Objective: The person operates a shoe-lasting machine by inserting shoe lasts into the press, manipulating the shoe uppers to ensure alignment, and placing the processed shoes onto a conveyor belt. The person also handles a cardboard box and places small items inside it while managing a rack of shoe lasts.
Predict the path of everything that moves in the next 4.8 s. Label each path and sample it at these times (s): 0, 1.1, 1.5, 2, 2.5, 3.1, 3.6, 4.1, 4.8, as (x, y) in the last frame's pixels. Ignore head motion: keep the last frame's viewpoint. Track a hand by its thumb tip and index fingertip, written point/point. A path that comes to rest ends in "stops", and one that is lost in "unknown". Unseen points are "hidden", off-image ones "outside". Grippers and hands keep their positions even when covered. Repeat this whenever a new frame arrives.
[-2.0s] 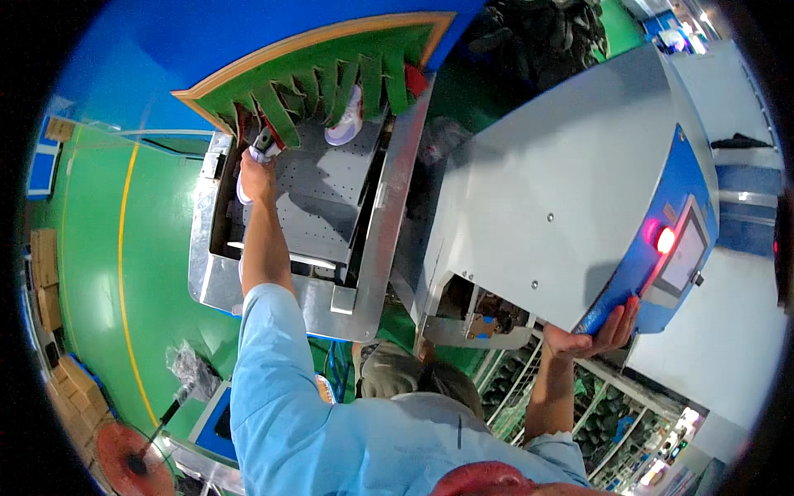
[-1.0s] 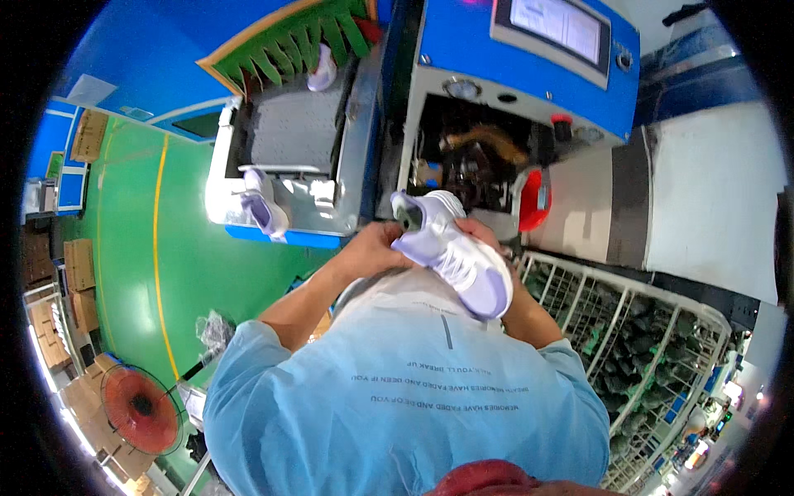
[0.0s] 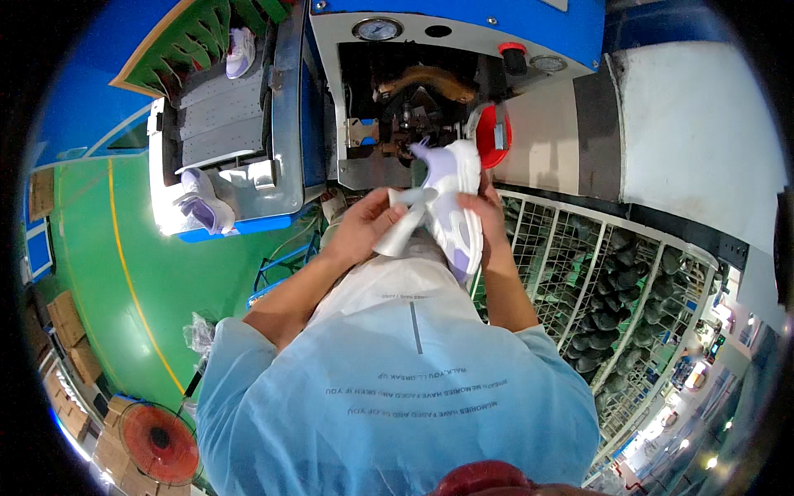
white and lavender sneaker: (452, 205) (424, 147) (457, 197) (459, 188) (431, 142) (439, 130) (424, 242) (376, 218) (397, 227)
dark green shoe last: hidden hidden (427, 171) hidden hidden hidden (431, 159) (426, 166) (566, 245)
small white paper piece: (403, 198) (358, 182) (360, 206) (395, 204) (419, 203) (380, 202) (382, 241) hidden hidden
left hand: (402, 206)/(407, 203) (354, 194)/(364, 182) (359, 198)/(371, 191) (400, 219)/(411, 212) (421, 181)/(427, 184) (387, 186)/(400, 183) (412, 208)/(420, 231) (362, 195)/(363, 204) (380, 247)/(369, 247)
right hand: (459, 197)/(462, 159) (414, 153)/(445, 115) (464, 185)/(461, 161) (467, 178)/(473, 149) (423, 141)/(439, 93) (426, 135)/(456, 102) (430, 262)/(439, 225) (432, 193)/(446, 168) (568, 249)/(566, 248)

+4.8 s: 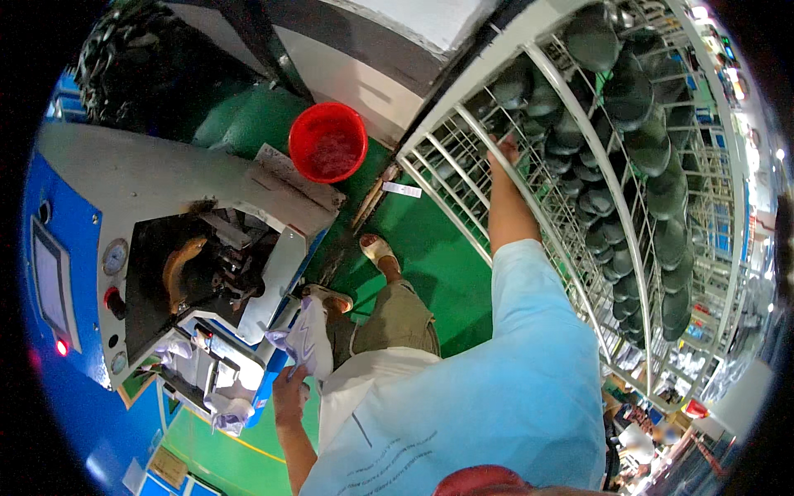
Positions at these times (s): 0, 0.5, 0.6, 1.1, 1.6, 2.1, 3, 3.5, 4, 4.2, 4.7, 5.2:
white and lavender sneaker: (306, 339) (237, 397) (220, 395) (246, 417) outside hidden hidden hidden hidden hidden hidden hidden
white and lavender sneaker: (230, 412) (230, 412) (230, 412) (252, 440) outside hidden hidden hidden hidden hidden hidden hidden
white and lavender sneaker: (167, 335) (167, 335) (167, 335) (167, 335) (167, 335) (167, 335) (189, 371) (200, 405) (253, 335) (264, 365) (265, 347) (222, 296)
dark green shoe last: hidden hidden hidden hidden hidden hidden hidden hidden (222, 322) (255, 369) (248, 337) hidden
small white paper piece: hidden hidden hidden hidden hidden hidden hidden hidden hidden hidden (259, 368) (271, 326)
left hand: (304, 371)/(304, 372) (258, 418)/(254, 414) (247, 416)/(242, 413) (269, 428)/(268, 427) outside (245, 382)/(237, 376) (199, 380)/(198, 377) (205, 397)/(204, 388) (223, 372)/(236, 372) (233, 373)/(251, 361) (259, 374)/(258, 358) (252, 314)/(260, 302)
right hand: (501, 137)/(499, 136) (406, 214)/(413, 218) (364, 248)/(365, 252) (289, 311)/(284, 290) (274, 338)/(262, 328) (113, 376)/(96, 368) (132, 377)/(108, 362) (216, 415)/(161, 382) (250, 330)/(234, 303) (266, 361)/(242, 324) (264, 335)/(253, 293) (221, 305)/(191, 255)

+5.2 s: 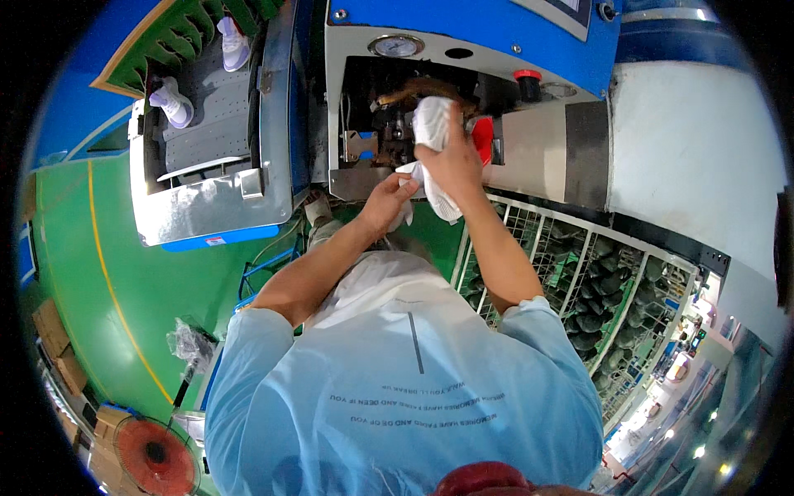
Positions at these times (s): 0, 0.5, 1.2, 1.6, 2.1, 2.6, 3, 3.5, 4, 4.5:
white and lavender sneaker: (435, 151) (434, 141) (417, 244) (363, 229) (415, 230) (473, 273) (437, 242) (219, 201) (200, 217) (200, 217)
dark green shoe last: hidden hidden (417, 164) (406, 155) (534, 336) (532, 405) hidden hidden hidden hidden
small white paper piece: (407, 205) (361, 211) (366, 245) hidden hidden hidden hidden hidden hidden hidden
left hand: (415, 183)/(418, 182) (368, 180)/(377, 188) (391, 240)/(391, 247) (333, 225)/(338, 224) (398, 229)/(393, 220) (463, 266)/(460, 258) (416, 248)/(407, 236) (219, 237)/(220, 230) (186, 180)/(187, 172) (176, 112)/(167, 127)
right hand: (419, 151)/(456, 104) (415, 141)/(454, 107) (424, 251)/(438, 219) (406, 176)/(421, 160) (520, 340)/(525, 350) (542, 386)/(543, 391) (543, 387)/(546, 388) (560, 297)/(559, 292) (384, 35)/outside (380, 64)/(416, 16)

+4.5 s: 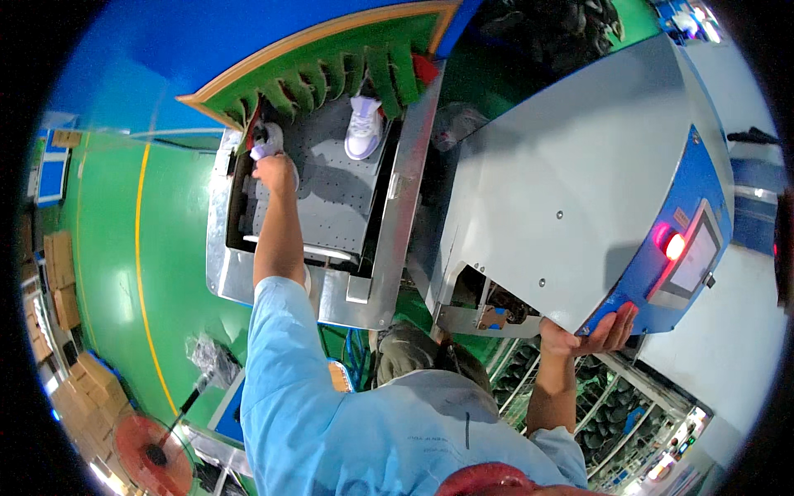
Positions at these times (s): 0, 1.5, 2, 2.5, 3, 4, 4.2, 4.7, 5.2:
white and lavender sneaker: (272, 151) (537, 408) (544, 412) (524, 395) (551, 340) (544, 332) (532, 370) (475, 400) (492, 394)
dark green shoe last: (261, 133) (532, 410) (537, 416) (505, 395) hidden hidden (537, 313) (530, 322) (552, 417)
small white paper piece: hidden hidden hidden hidden (509, 366) (486, 364) (483, 369) (448, 387) hidden
left hand: (268, 160)/(254, 170) (505, 405)/(504, 390) (503, 419)/(493, 421) (508, 379)/(499, 368) (514, 362)/(514, 342) (495, 346)/(493, 343) (493, 353)/(493, 347) (457, 366)/(459, 365) (494, 379)/(494, 362)
right hand: (577, 335)/(615, 305) (546, 391)/(522, 385) (540, 400)/(540, 357) (532, 393)/(537, 350) (553, 336)/(582, 305) (528, 334)/(559, 321) (514, 379)/(538, 368) (531, 351)/(522, 332) (535, 428)/(543, 425)

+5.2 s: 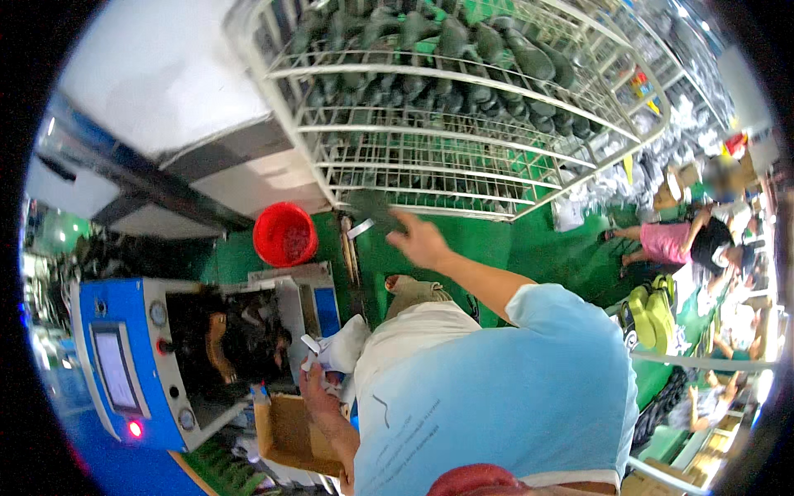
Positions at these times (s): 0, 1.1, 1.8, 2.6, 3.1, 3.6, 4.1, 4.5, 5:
white and lavender sneaker: (351, 472) (351, 472) (351, 472) (370, 474) (415, 470) (623, 416) hidden hidden hidden
white and lavender sneaker: (339, 347) (348, 324) (321, 396) (327, 454) (408, 461) (610, 418) hidden hidden hidden
white and lavender sneaker: (254, 445) (254, 445) (254, 445) (254, 445) (254, 445) (254, 445) (254, 445) (259, 444) (266, 486)
dark green shoe last: (239, 453) (239, 453) (239, 453) (239, 453) (239, 453) (239, 453) (239, 453) (257, 443) hidden
small white paper piece: hidden (352, 327) (276, 431) (295, 443) stops
left hand: (313, 365)/(309, 356) (354, 334)/(345, 327) (285, 442)/(273, 446) (377, 477)/(364, 484) (416, 465)/(424, 460) (619, 400)/(616, 393) (309, 470)/(309, 475) (271, 428)/(269, 437) (288, 480)/(279, 477)
right hand: (393, 238)/(396, 213) (431, 155)/(435, 151) (303, 384)/(316, 396) (310, 455)/(311, 452) (366, 454)/(381, 443) (306, 395)/(314, 391) (186, 438)/(166, 435) (197, 441)/(175, 434) (210, 446)/(180, 439)

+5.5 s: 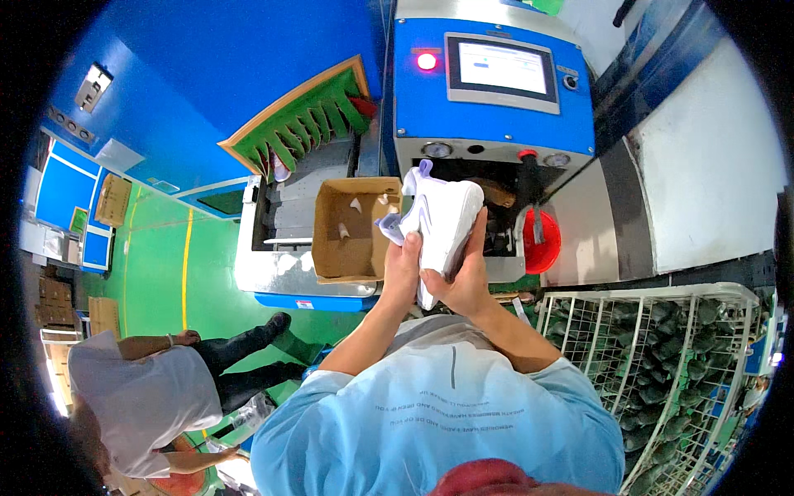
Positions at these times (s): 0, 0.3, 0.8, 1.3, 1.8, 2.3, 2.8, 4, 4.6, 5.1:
white and lavender sneaker: (438, 229) (484, 278) (499, 299) (490, 297) (504, 262) (483, 229) (485, 221) (462, 307) (504, 349) (399, 294)
dark green shoe last: hidden hidden (470, 295) hidden hidden hidden hidden (540, 318) (618, 352) hidden
small white paper piece: hidden hidden hidden hidden (472, 277) (464, 254) (360, 244) hidden hidden hidden
left hand: (420, 239)/(417, 224) (450, 280)/(447, 285) (456, 258)/(472, 275) (461, 280)/(451, 277) (473, 283)/(472, 278) (460, 256)/(465, 261) (392, 258)/(381, 257) (446, 280)/(444, 284) (473, 350)/(467, 341) (336, 297)/(343, 289)
right hand: (423, 275)/(484, 212) (480, 302)/(511, 243) (505, 304)/(498, 268) (496, 309)/(509, 266) (511, 254)/(528, 232) (470, 231)/(500, 196) (474, 237)/(500, 207) (514, 336)/(531, 324) (611, 351)/(617, 356) (584, 305)/(585, 302)

